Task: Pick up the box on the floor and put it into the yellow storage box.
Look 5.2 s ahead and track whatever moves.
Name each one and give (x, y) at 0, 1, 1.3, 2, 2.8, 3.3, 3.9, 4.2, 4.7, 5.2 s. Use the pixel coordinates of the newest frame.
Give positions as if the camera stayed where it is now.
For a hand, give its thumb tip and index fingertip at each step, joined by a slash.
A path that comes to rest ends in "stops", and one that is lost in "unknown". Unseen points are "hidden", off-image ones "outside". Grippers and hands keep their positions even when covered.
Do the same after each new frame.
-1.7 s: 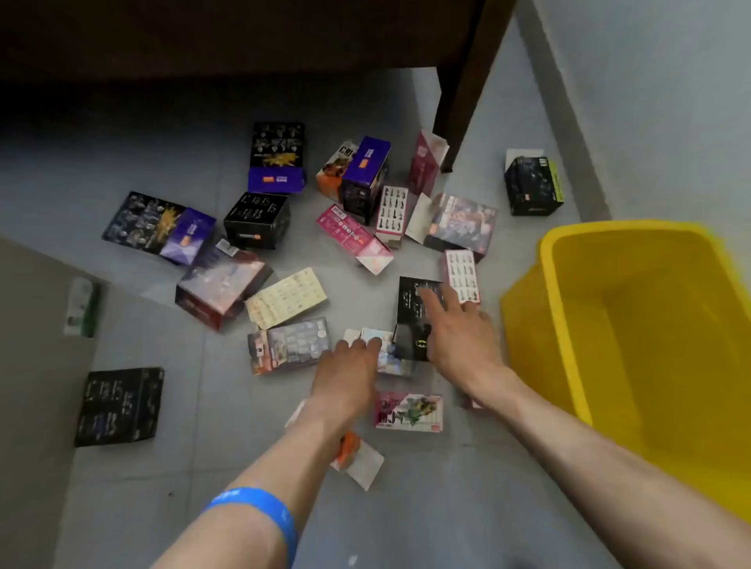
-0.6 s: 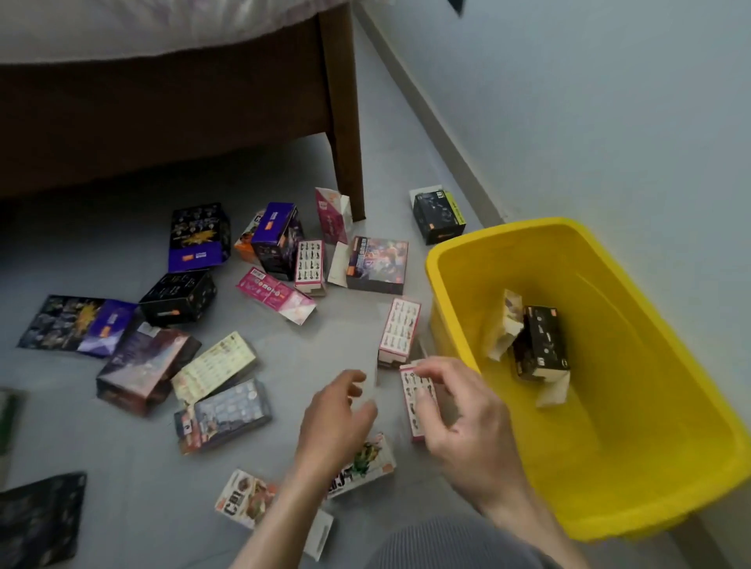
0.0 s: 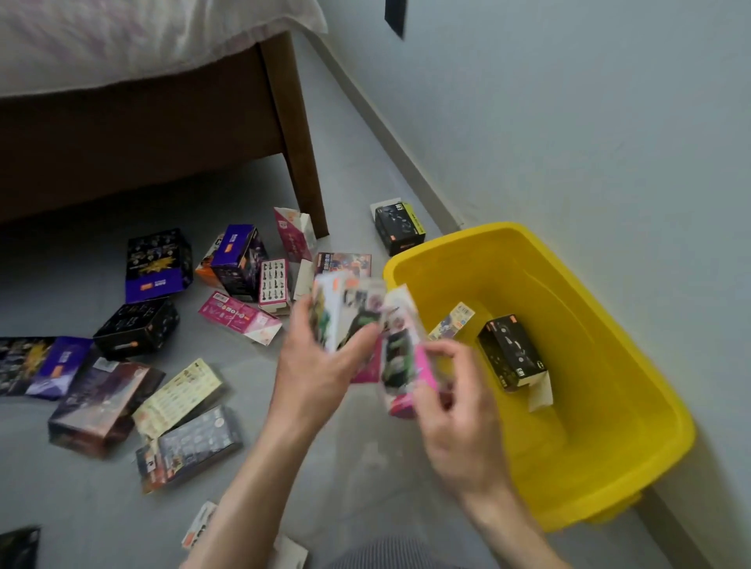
pink and white toy car box: (402, 358) (490, 395) stops
orange and white toy car box: (211, 528) outside (295, 365) (450, 357) stops
pink and white toy car box: hidden (321, 350) (359, 323) (481, 344) stops
dark blue patterned box: (189, 448) (189, 448) (189, 448) (171, 452) (221, 461) (324, 297) (446, 309) stops
cream printed box: (177, 399) (177, 399) (177, 399) (177, 399) (207, 400) (388, 297) (498, 306) (498, 306) hidden hidden
black Batman box: (18, 548) (18, 548) (18, 548) (18, 548) (18, 548) (18, 548) (18, 548) (18, 548) outside (158, 445)
left hand: (390, 328)/(349, 291) outside/(232, 518) (325, 369)/(299, 361) (210, 424)/(195, 398) (197, 504)/(169, 459) (331, 327)/(303, 300) (371, 327)/(380, 318) (322, 356)/(320, 338) outside (139, 479)/(112, 437)
right hand: (428, 375)/(434, 346) (331, 379)/(329, 337) (340, 353)/(367, 318) (249, 412)/(245, 379) (229, 426)/(224, 380) (349, 356)/(406, 316) (459, 348)/(469, 332) (339, 398)/(337, 378) (179, 517)/(172, 499) (119, 462)/(142, 422)

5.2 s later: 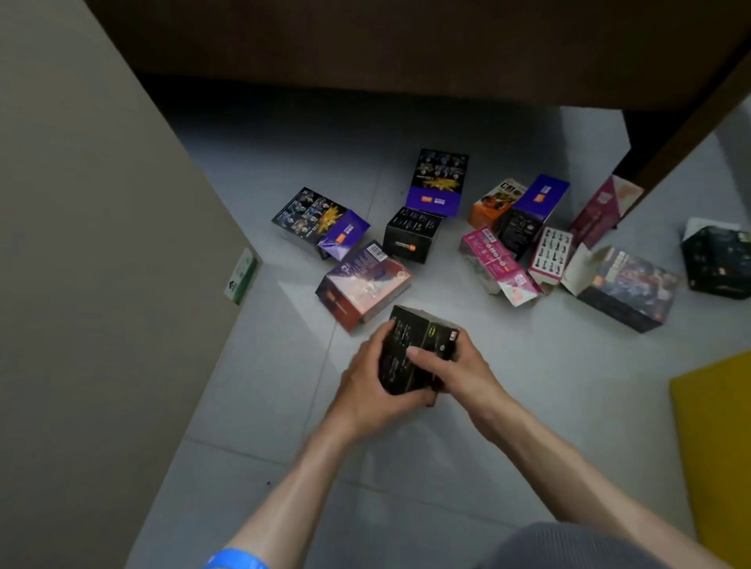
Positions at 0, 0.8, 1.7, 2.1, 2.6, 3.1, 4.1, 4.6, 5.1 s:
black Batman box: (417, 352) (517, 356) outside outside outside outside outside stops
glossy purple and red box: (363, 285) (400, 254) outside outside outside outside outside outside outside
black Batman box: (412, 233) (412, 233) (412, 233) (412, 233) (412, 233) (412, 233) (412, 233) (429, 246) (452, 286)
left hand: (425, 381)/(395, 325) (380, 272)/(376, 276) outside outside outside outside outside (503, 269)/(502, 261) (461, 293)/(451, 285)
right hand: (413, 354)/(431, 329) (561, 354)/(553, 330) outside outside outside outside outside (596, 302)/(582, 281) (500, 296)/(499, 265)

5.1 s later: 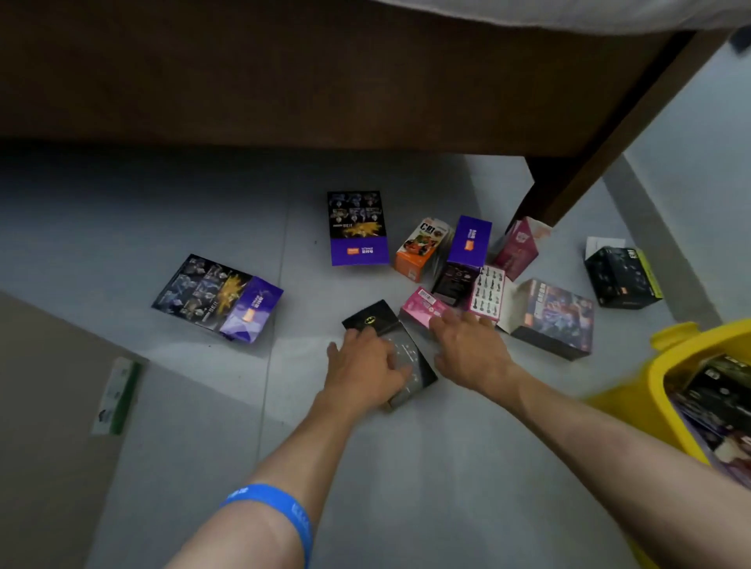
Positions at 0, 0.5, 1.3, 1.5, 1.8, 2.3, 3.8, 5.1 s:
black Batman box: (391, 350) (419, 408) (447, 438) (474, 457) (557, 376) outside stops
pink box with open flap: (429, 311) (457, 370) outside outside outside outside hidden hidden
black and purple figure box: (217, 298) (217, 298) (217, 298) (217, 298) (217, 298) (217, 298) (285, 336) (436, 291)
pink and white toy car box: (487, 293) (487, 293) (487, 293) (487, 293) (487, 293) (487, 293) (483, 295) (707, 377)
left hand: (403, 366)/(390, 356) (450, 419)/(391, 373) (509, 461)/(448, 406) (549, 514)/(496, 409) (679, 411)/(578, 318) outside (285, 373)/(297, 297) (545, 378)/(554, 264)
right hand: (444, 357)/(436, 320) (458, 394)/(474, 354) outside outside outside outside (499, 363)/(479, 321) outside

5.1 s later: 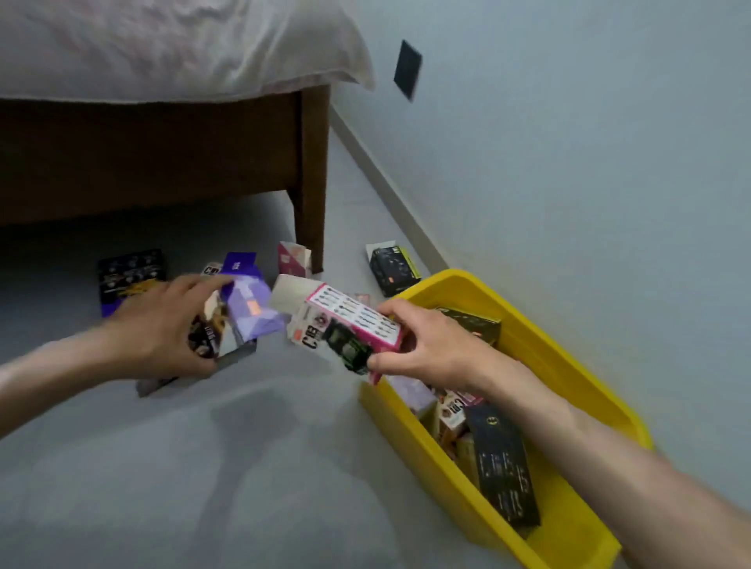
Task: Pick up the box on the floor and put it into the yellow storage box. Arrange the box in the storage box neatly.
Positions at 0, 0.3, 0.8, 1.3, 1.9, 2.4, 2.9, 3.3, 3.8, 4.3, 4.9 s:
yellow storage bin: (505, 422) (505, 422) (505, 422) (505, 422) (505, 422) (409, 428) (63, 455) (83, 461) stops
black and purple figure box: (223, 325) (462, 313) (508, 466) (138, 436) stops
pink and white toy car box: (344, 326) (581, 358) (590, 378) (503, 346) (421, 353) (335, 402) outside outside stops
purple illustrated figure box: (332, 307) (332, 307) (332, 307) (332, 307) (332, 307) (332, 307) (332, 307) (332, 307) (319, 315) (296, 278) (69, 376)
left hand: (236, 368)/(246, 273) (439, 364)/(488, 268) (514, 476)/(529, 410) (470, 427)/(463, 422) (398, 420)/(381, 390) (279, 521)/(261, 486) outside (87, 316)/(99, 279) (121, 332)/(137, 299) (26, 371)/(30, 316) outside
right hand: (380, 369)/(381, 317) (578, 393)/(594, 366) (583, 388)/(607, 369) (503, 374)/(517, 335) (438, 337)/(448, 340) (339, 352)/(341, 340) (189, 389)/(188, 378) (186, 361)/(194, 356) (329, 349)/(328, 295) (285, 304)/(308, 270) (77, 416)/(66, 343)

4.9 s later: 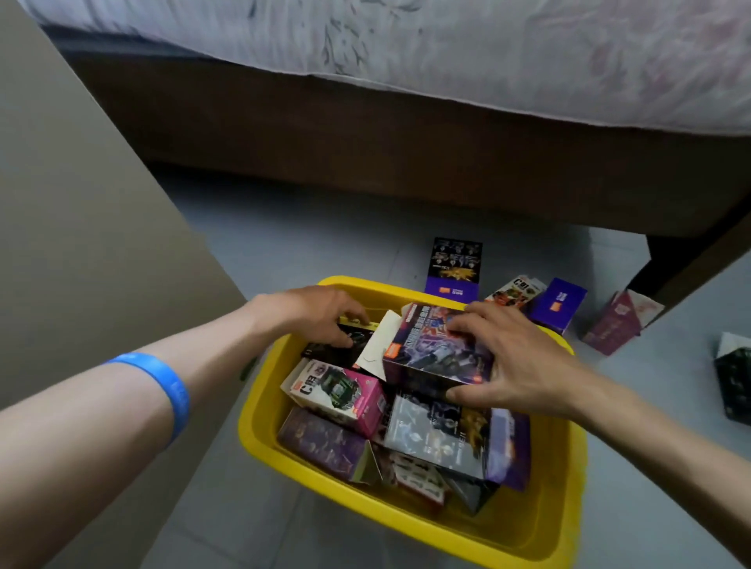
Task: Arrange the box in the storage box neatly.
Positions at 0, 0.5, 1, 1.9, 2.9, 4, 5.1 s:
black Batman box: (473, 493) (473, 493) (473, 493) (473, 493) (473, 493) (447, 435) (691, 386)
black and purple figure box: (455, 438) (455, 438) (455, 438) (455, 438) (455, 438) (489, 370) (514, 410)
purple illustrated figure box: (438, 348) (339, 331) (380, 336) (483, 374) (572, 358) (499, 544) (499, 544)
left hand: (355, 338)/(367, 319) (333, 301)/(333, 288) (438, 314)/(434, 276) (474, 390)/(473, 330) (408, 441)/(441, 337) (450, 397)/(472, 354) (443, 443)/(467, 385)
right hand: (446, 394)/(445, 322) (347, 366)/(348, 315) (486, 266)/(488, 268) (483, 429)/(488, 363) (616, 370)/(578, 355) (462, 469)/(477, 461) (728, 466)/(668, 363)

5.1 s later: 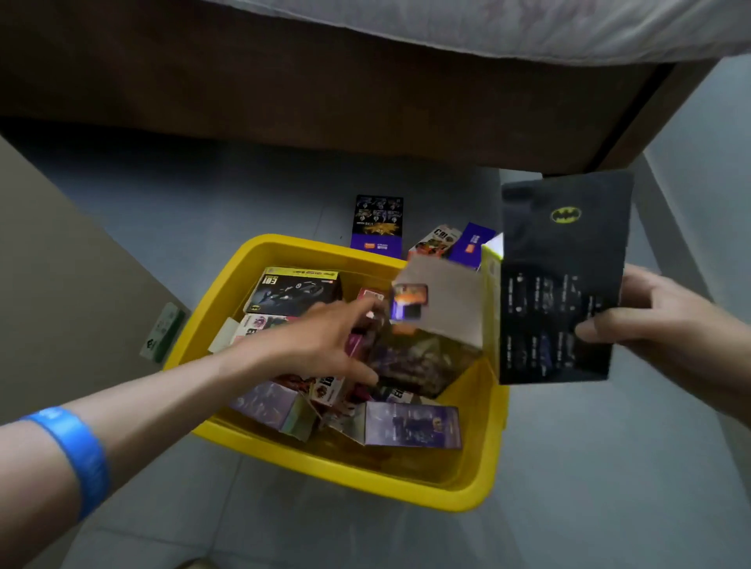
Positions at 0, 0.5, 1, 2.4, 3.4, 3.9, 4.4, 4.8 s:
yellow storage bin: (340, 370) (340, 370) (340, 370) (340, 370) (433, 362) (427, 362) stops
black Batman box: (561, 279) (441, 290) (442, 387) (468, 298) stops
black and purple figure box: (425, 331) (425, 397) (497, 331) stops
black and purple figure box: (472, 244) (472, 244) (472, 244) (471, 249) (424, 296) (380, 319) (319, 326) (315, 332)
left hand: (369, 380)/(388, 324) (375, 395)/(401, 361) (376, 368)/(371, 354) (373, 280)/(391, 262) (337, 272)/(340, 257) (304, 307)/(323, 304) (317, 306)/(315, 276) (311, 302)/(317, 279)
right hand: (586, 337)/(547, 268) (450, 339)/(474, 273) (403, 371)/(399, 334) (454, 268)/(478, 231) (468, 277)/(445, 257) (386, 258)/(374, 267) (369, 319)/(359, 299) (377, 403)/(374, 345)

